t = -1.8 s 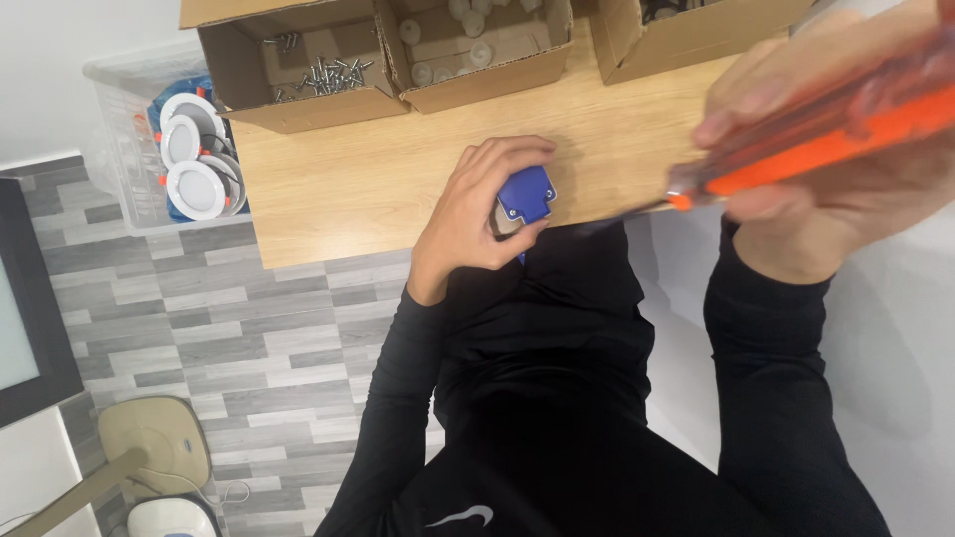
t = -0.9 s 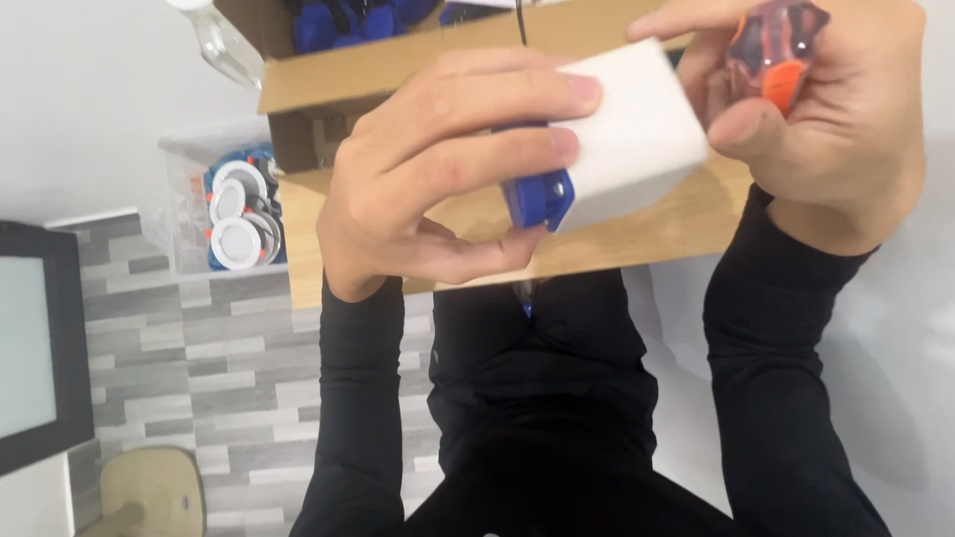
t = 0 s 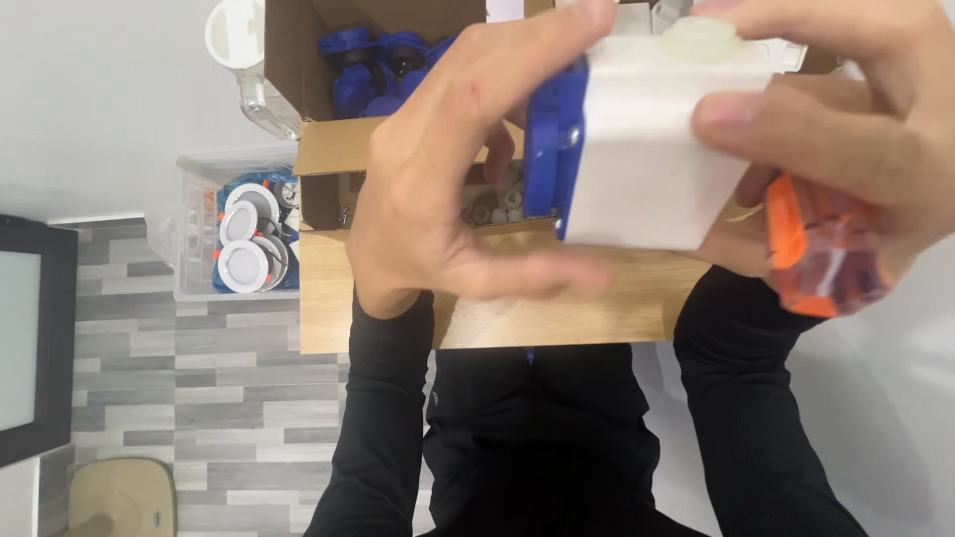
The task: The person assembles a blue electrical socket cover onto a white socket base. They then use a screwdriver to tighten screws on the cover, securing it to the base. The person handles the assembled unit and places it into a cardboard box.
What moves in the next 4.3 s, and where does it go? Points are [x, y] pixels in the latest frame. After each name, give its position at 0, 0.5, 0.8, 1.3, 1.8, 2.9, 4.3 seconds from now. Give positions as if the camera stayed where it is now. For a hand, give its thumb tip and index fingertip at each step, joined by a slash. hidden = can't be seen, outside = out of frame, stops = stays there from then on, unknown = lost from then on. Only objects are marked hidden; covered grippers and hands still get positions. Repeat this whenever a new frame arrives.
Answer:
white socket box with blue cover: [642, 142] [593, 149] [611, 152] [588, 183] [616, 144] [603, 174] [579, 190]
orange-handled screwdriver: [821, 246] [774, 230] [749, 217] [743, 257] [753, 232] [747, 240] [740, 268]
left hand: [612, 293]/[578, 40] [579, 205]/[552, 93] [558, 181]/[568, 126] [587, 274]/[539, 76] [584, 221]/[583, 160] [560, 207]/[557, 126] [560, 291]/[549, 101]
right hand: [673, 202]/[712, 96] [665, 300]/[735, 32] [646, 266]/[703, 39] [649, 175]/[676, 145] [627, 253]/[720, 37] [625, 190]/[721, 98] [615, 232]/[694, 138]

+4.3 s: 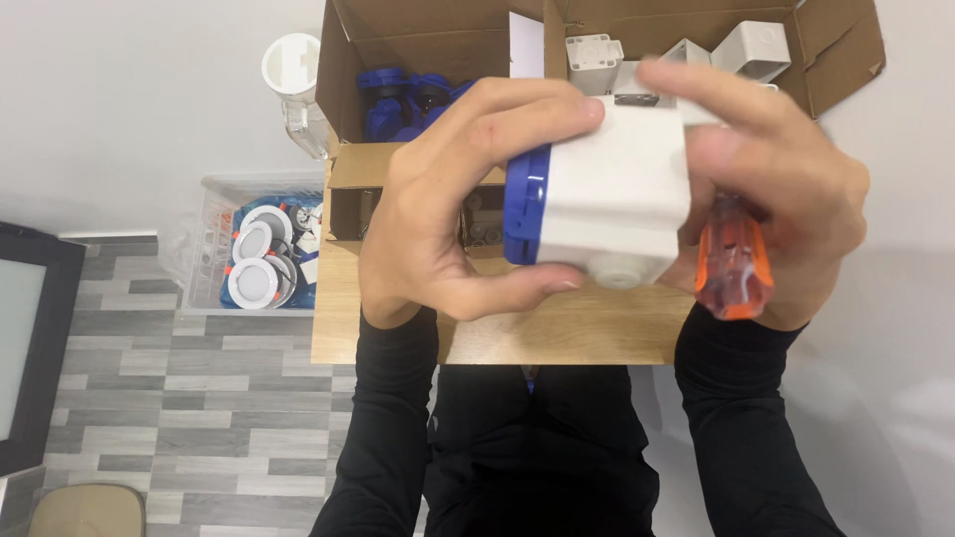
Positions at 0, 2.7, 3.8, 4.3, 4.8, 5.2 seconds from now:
white socket box with blue cover: [600, 191] [315, 264] hidden hidden hidden hidden
orange-handled screwdriver: [733, 261] [769, 240] [638, 293] stops
left hand: [583, 272]/[581, 114] [336, 265]/[290, 260] [496, 138]/[487, 137] unknown
right hand: [627, 233]/[693, 153] [727, 252]/[743, 233] [602, 301]/[601, 282] [601, 302]/[612, 268] [660, 263]/[668, 246] [670, 201]/[672, 206]

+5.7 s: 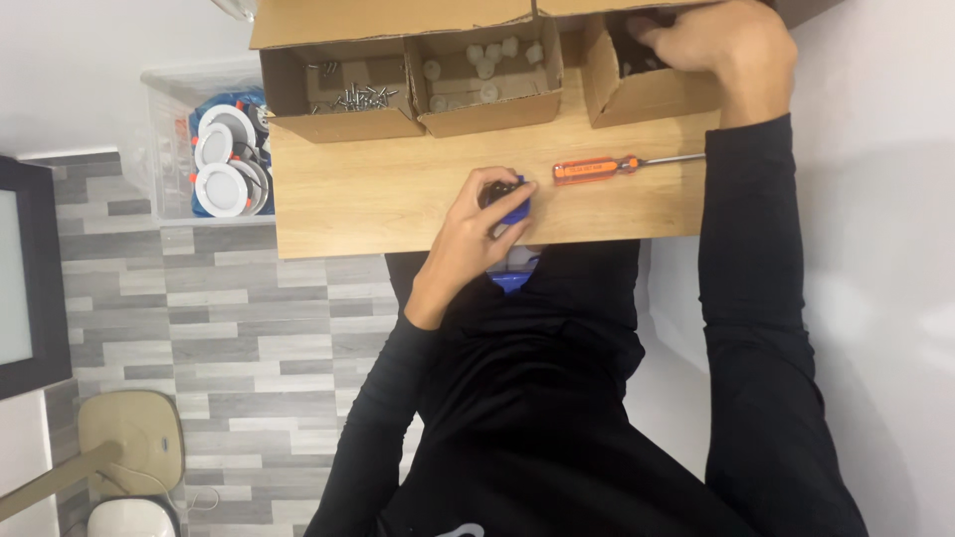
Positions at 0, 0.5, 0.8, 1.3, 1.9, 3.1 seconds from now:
blue socket cover with black insert: [504, 200] [524, 197] [519, 200] [519, 199] [513, 202] [510, 187]
black square rubber gasket: hidden hidden hidden [733, 64] [575, 200] [518, 195]
left hand: [529, 217]/[535, 189] [534, 218]/[535, 175] [528, 221]/[527, 177] [530, 220]/[523, 169] [531, 229]/[520, 166] [505, 204]/[507, 207]
right hand: [624, 27]/[675, 28] [632, 74]/[709, 38] [680, 58]/[691, 62] [711, 59]/[716, 58] [594, 201]/[610, 193] [546, 204]/[545, 194]

